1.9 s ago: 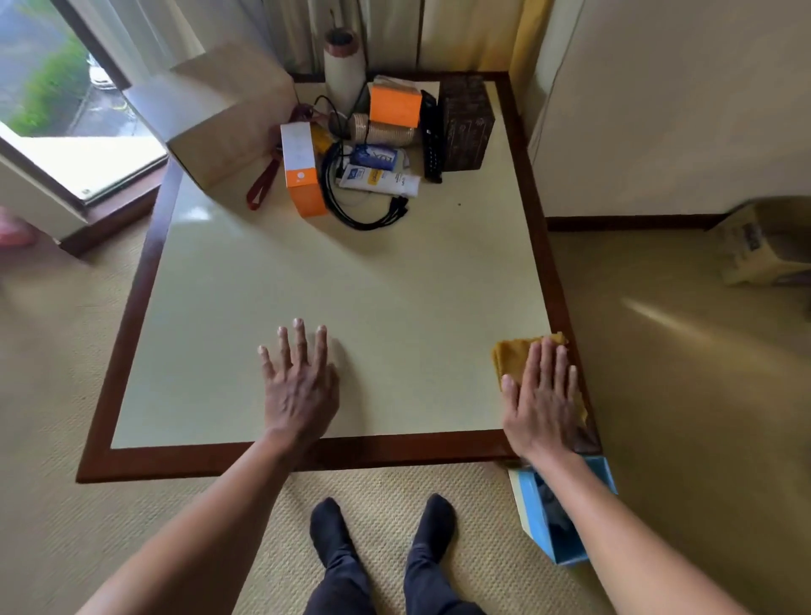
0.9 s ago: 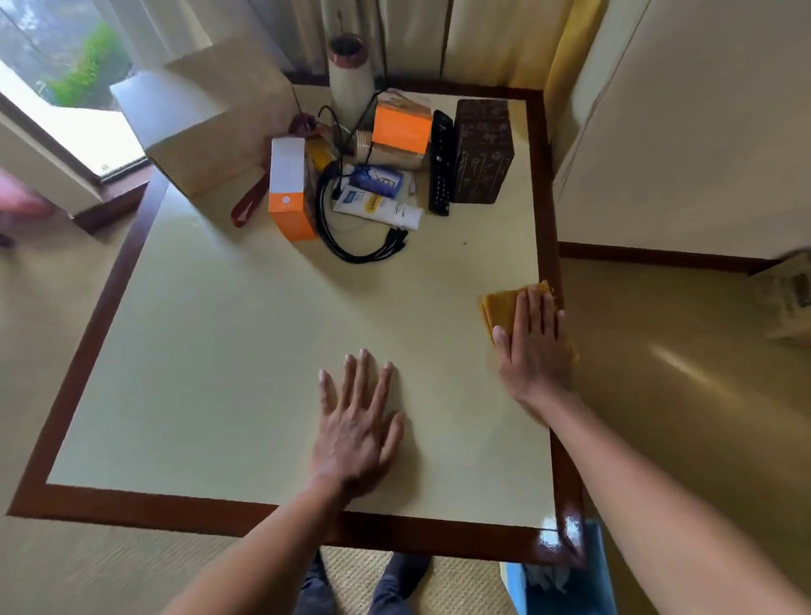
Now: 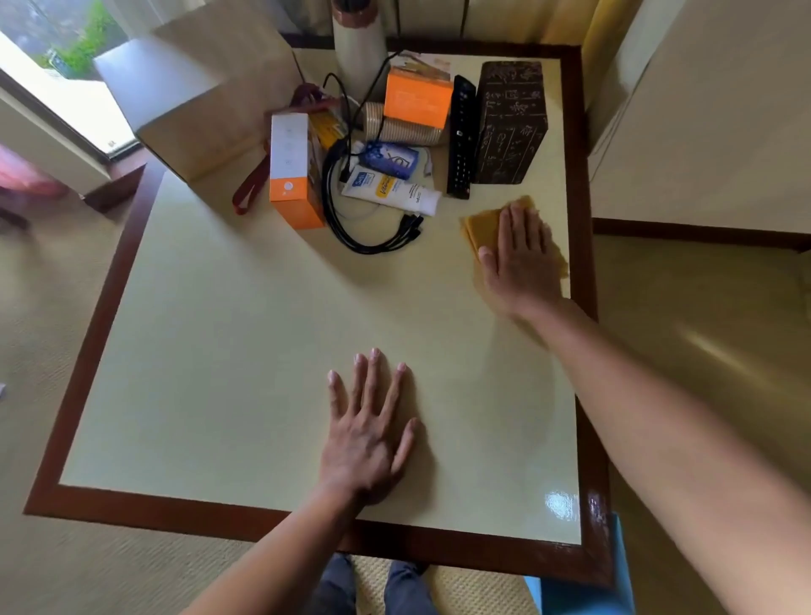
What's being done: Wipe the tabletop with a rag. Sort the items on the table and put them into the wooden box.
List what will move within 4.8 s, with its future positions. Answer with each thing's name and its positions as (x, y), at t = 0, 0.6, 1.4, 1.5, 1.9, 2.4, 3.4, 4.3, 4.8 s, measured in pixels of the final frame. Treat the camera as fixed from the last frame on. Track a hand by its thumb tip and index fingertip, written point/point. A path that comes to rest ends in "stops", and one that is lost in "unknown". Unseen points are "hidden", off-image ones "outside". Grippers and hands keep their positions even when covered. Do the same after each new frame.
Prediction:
yellow rag: (509, 238) (547, 344) (557, 483) (543, 449) stops
wooden box: (203, 89) (203, 89) (203, 89) (203, 89) (203, 89) (175, 78) (34, 62) (319, 310) (310, 319)
left hand: (411, 420)/(396, 365) (411, 419)/(397, 365) (405, 409)/(395, 362) (390, 400)/(383, 358) (170, 242)/(185, 231) (103, 88)/(104, 98) outside (222, 352)/(218, 268) (252, 191)/(239, 174)
right hand: (486, 243)/(511, 212) (525, 351)/(555, 316) (509, 474)/(534, 436) (490, 451)/(509, 414) (296, 255)/(298, 237) (216, 30)/(231, 41) outside (424, 314)/(427, 293) (402, 160)/(412, 167)

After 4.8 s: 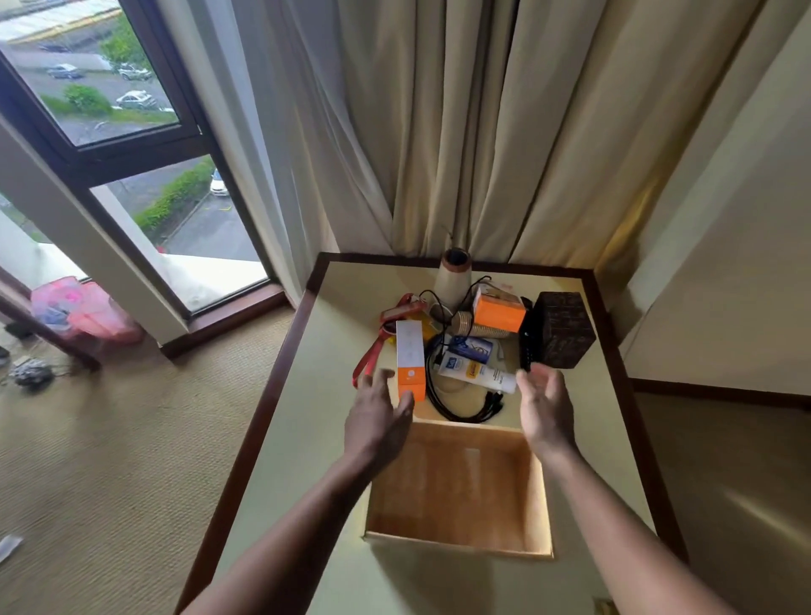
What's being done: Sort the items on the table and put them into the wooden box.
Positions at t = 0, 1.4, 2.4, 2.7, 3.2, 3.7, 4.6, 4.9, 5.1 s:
orange and white charger box: (411, 359) (406, 466) (422, 495) (418, 493) (411, 494) (411, 466) stops
orange and white charger box: (499, 309) (511, 465) (476, 499) (474, 494) (462, 494) (468, 468) stops
white lotion tube: (476, 373) (476, 373) (476, 373) (476, 373) (476, 373) (476, 373) (476, 366) (498, 355) (511, 345)
stack of paper cups: (475, 326) (475, 326) (475, 326) (475, 326) (475, 326) (475, 326) (489, 313) (495, 283) (487, 254)
left hand: (410, 386)/(393, 370) (383, 442)/(384, 453) (445, 484)/(444, 453) (433, 506)/(440, 453) (424, 495)/(427, 460) (452, 350)/(449, 363) (488, 323)/(475, 319) (494, 306)/(482, 281) (495, 280)/(477, 257)
right hand: (520, 371)/(521, 372) (549, 458)/(540, 473) (500, 512)/(508, 526) (464, 507)/(490, 487) (455, 491)/(494, 466) (505, 381)/(499, 383) (488, 371)/(493, 356) (503, 359)/(513, 341) (519, 359)/(537, 337)

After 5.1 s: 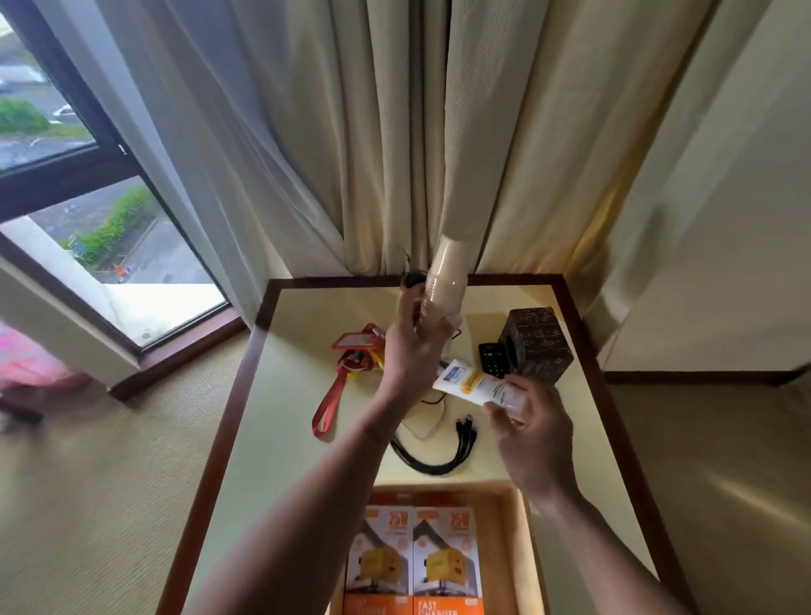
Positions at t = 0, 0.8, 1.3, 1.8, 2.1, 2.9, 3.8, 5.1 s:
white lotion tube: (482, 387) (425, 598) (416, 609) stops
stack of paper cups: (445, 285) (427, 546) (423, 564) (408, 563) stops
black remote control: (494, 364) (494, 364) (494, 364) (494, 378) (497, 374) (489, 396) (407, 514) (420, 523)
red badge with lanyard: (356, 344) (356, 344) (356, 344) (356, 344) (368, 341) (351, 349) (354, 454) (345, 430)
left hand: (455, 318)/(434, 291) (402, 557)/(419, 501) (391, 564)/(414, 506) (364, 388)/(381, 373) (375, 360)/(371, 328) (340, 340)/(339, 341) (344, 468)/(342, 449) (269, 508)/(286, 467)
right hand: (491, 406)/(509, 377) (447, 610)/(467, 571) (463, 560)/(473, 554) (486, 412)/(492, 399) (479, 407)/(501, 380) (491, 416)/(502, 400) (441, 513)/(415, 490) (408, 511)/(378, 525)

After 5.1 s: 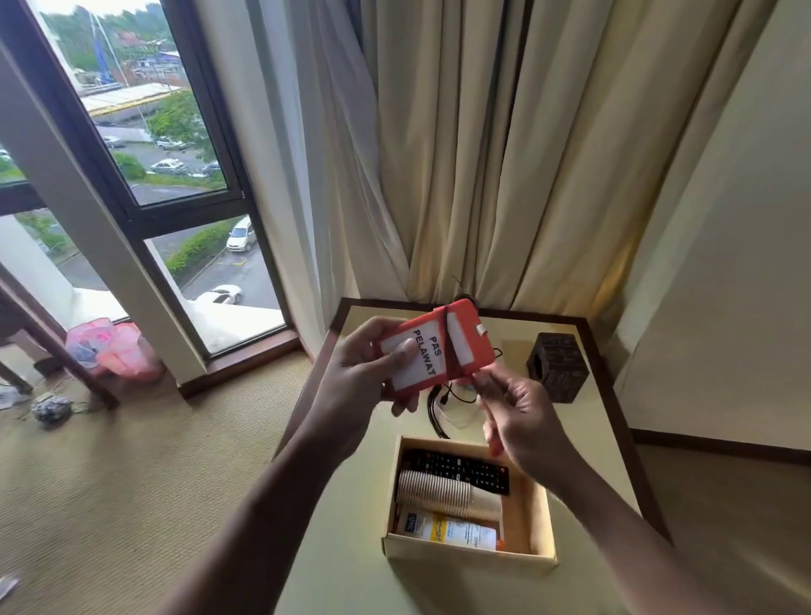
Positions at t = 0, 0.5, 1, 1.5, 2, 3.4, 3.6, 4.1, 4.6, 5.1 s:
red badge with lanyard: (435, 347) (448, 410) (468, 377) (509, 435) (536, 475) (507, 479) stops
blue soap bar: (478, 381) (478, 381) (478, 381) (478, 381) (478, 381) (478, 381) (478, 381) (477, 379) (514, 378) (529, 468)
yellow soap bar: (433, 360) (433, 360) (433, 360) (433, 360) (433, 360) (433, 360) (433, 360) (431, 361) (422, 339) (449, 369)
left hand: (414, 346)/(416, 338) (428, 392)/(438, 381) (440, 386)/(444, 370) (485, 452)/(497, 441) (491, 498)/(484, 475) (443, 381)/(449, 380) (431, 372)/(439, 365) (426, 372)/(438, 356) (428, 343)/(425, 345) (455, 373)/(448, 358)
right hand: (474, 378)/(457, 384) (481, 362)/(473, 378) (494, 378)/(478, 369) (522, 419)/(518, 427) (539, 461)/(545, 474) (503, 395)/(509, 395) (494, 390)/(491, 393) (478, 391)/(490, 378) (518, 383)/(518, 365) (534, 466)/(524, 447)

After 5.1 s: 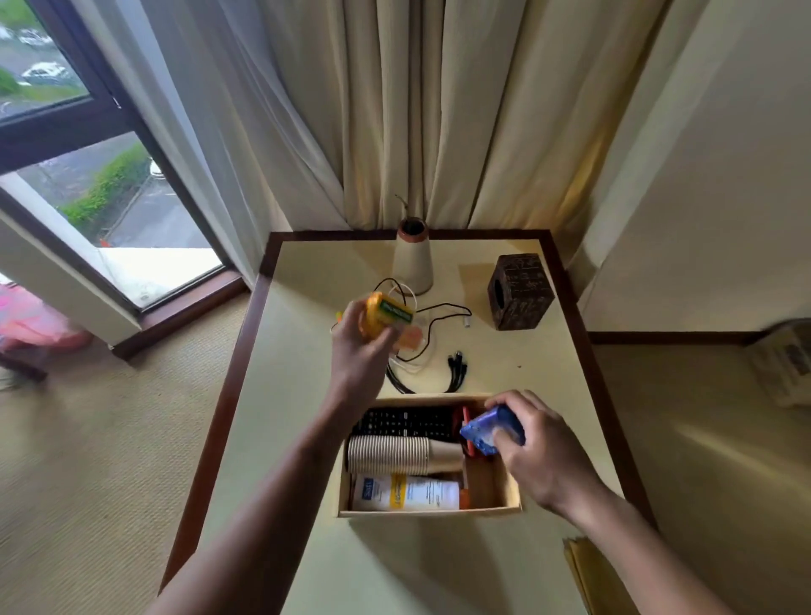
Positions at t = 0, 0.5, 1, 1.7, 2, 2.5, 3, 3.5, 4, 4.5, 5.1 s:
red badge with lanyard: (468, 425) (468, 425) (468, 425) (482, 421) (489, 414) (491, 412) (489, 421) (487, 427) hidden hidden (486, 419)
blue soap bar: (492, 430) (482, 485) (478, 485) (492, 498) (492, 498) hidden hidden hidden hidden hidden hidden
yellow soap bar: (392, 322) (429, 440) (428, 438) (464, 454) (486, 464) (487, 474) stops
yellow glue stick: (358, 326) (358, 326) (358, 326) (358, 326) (358, 326) (358, 326) (358, 326) (358, 326) (358, 326) (357, 316) (397, 308)
small white bottle: (409, 330) (409, 330) (409, 330) (409, 330) (409, 330) (409, 330) (409, 330) (409, 330) hidden hidden (457, 351)
left hand: (400, 326)/(390, 308) (429, 430)/(423, 410) (428, 427)/(423, 408) (465, 463)/(460, 434) (482, 454)/(488, 437) (480, 451)/(482, 441) (481, 472)/(478, 469) (456, 453)/(473, 451) (346, 314)/(355, 317) (365, 318)/(355, 315) (403, 313)/(409, 298)
right hand: (497, 425)/(486, 404) (505, 471)/(480, 473) (503, 478)/(496, 486) (479, 421)/(489, 419) (487, 418)/(496, 424) (492, 414)/(499, 425) (494, 416)/(503, 422) (485, 409)/(493, 410) (414, 325)/(410, 336) (407, 324)/(408, 325) (467, 344)/(463, 341)

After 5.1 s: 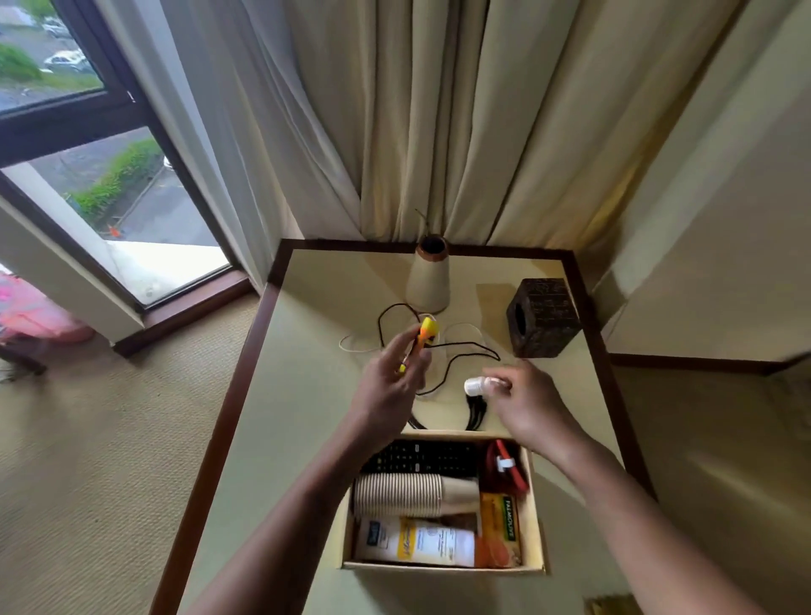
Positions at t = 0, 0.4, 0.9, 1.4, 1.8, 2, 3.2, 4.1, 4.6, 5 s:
yellow glue stick: (419, 342) (468, 458) (479, 469) (483, 473) stops
small white bottle: (479, 385) (498, 489) hidden hidden hidden hidden hidden hidden hidden hidden
black multi-plug cable: (441, 399) (441, 399) (441, 399) (441, 399) (441, 399) (441, 399) (507, 358) (462, 338) (472, 423) (457, 449)
left hand: (425, 347)/(432, 329) (457, 464)/(456, 447) (480, 470)/(495, 434) (485, 475)/(492, 447) (429, 433)/(431, 421) (396, 428)/(388, 409) (420, 398)/(419, 379) (477, 240)/(502, 272) (491, 398)/(482, 452) (430, 430)/(475, 560)
right hand: (491, 380)/(486, 375) (507, 487)/(500, 477) (511, 498)/(501, 489) (510, 506)/(505, 510) (504, 434)/(490, 425) (450, 408)/(444, 419) (502, 320)/(511, 292) (468, 445)/(442, 461) (552, 449)/(533, 479) (534, 375)/(509, 401)

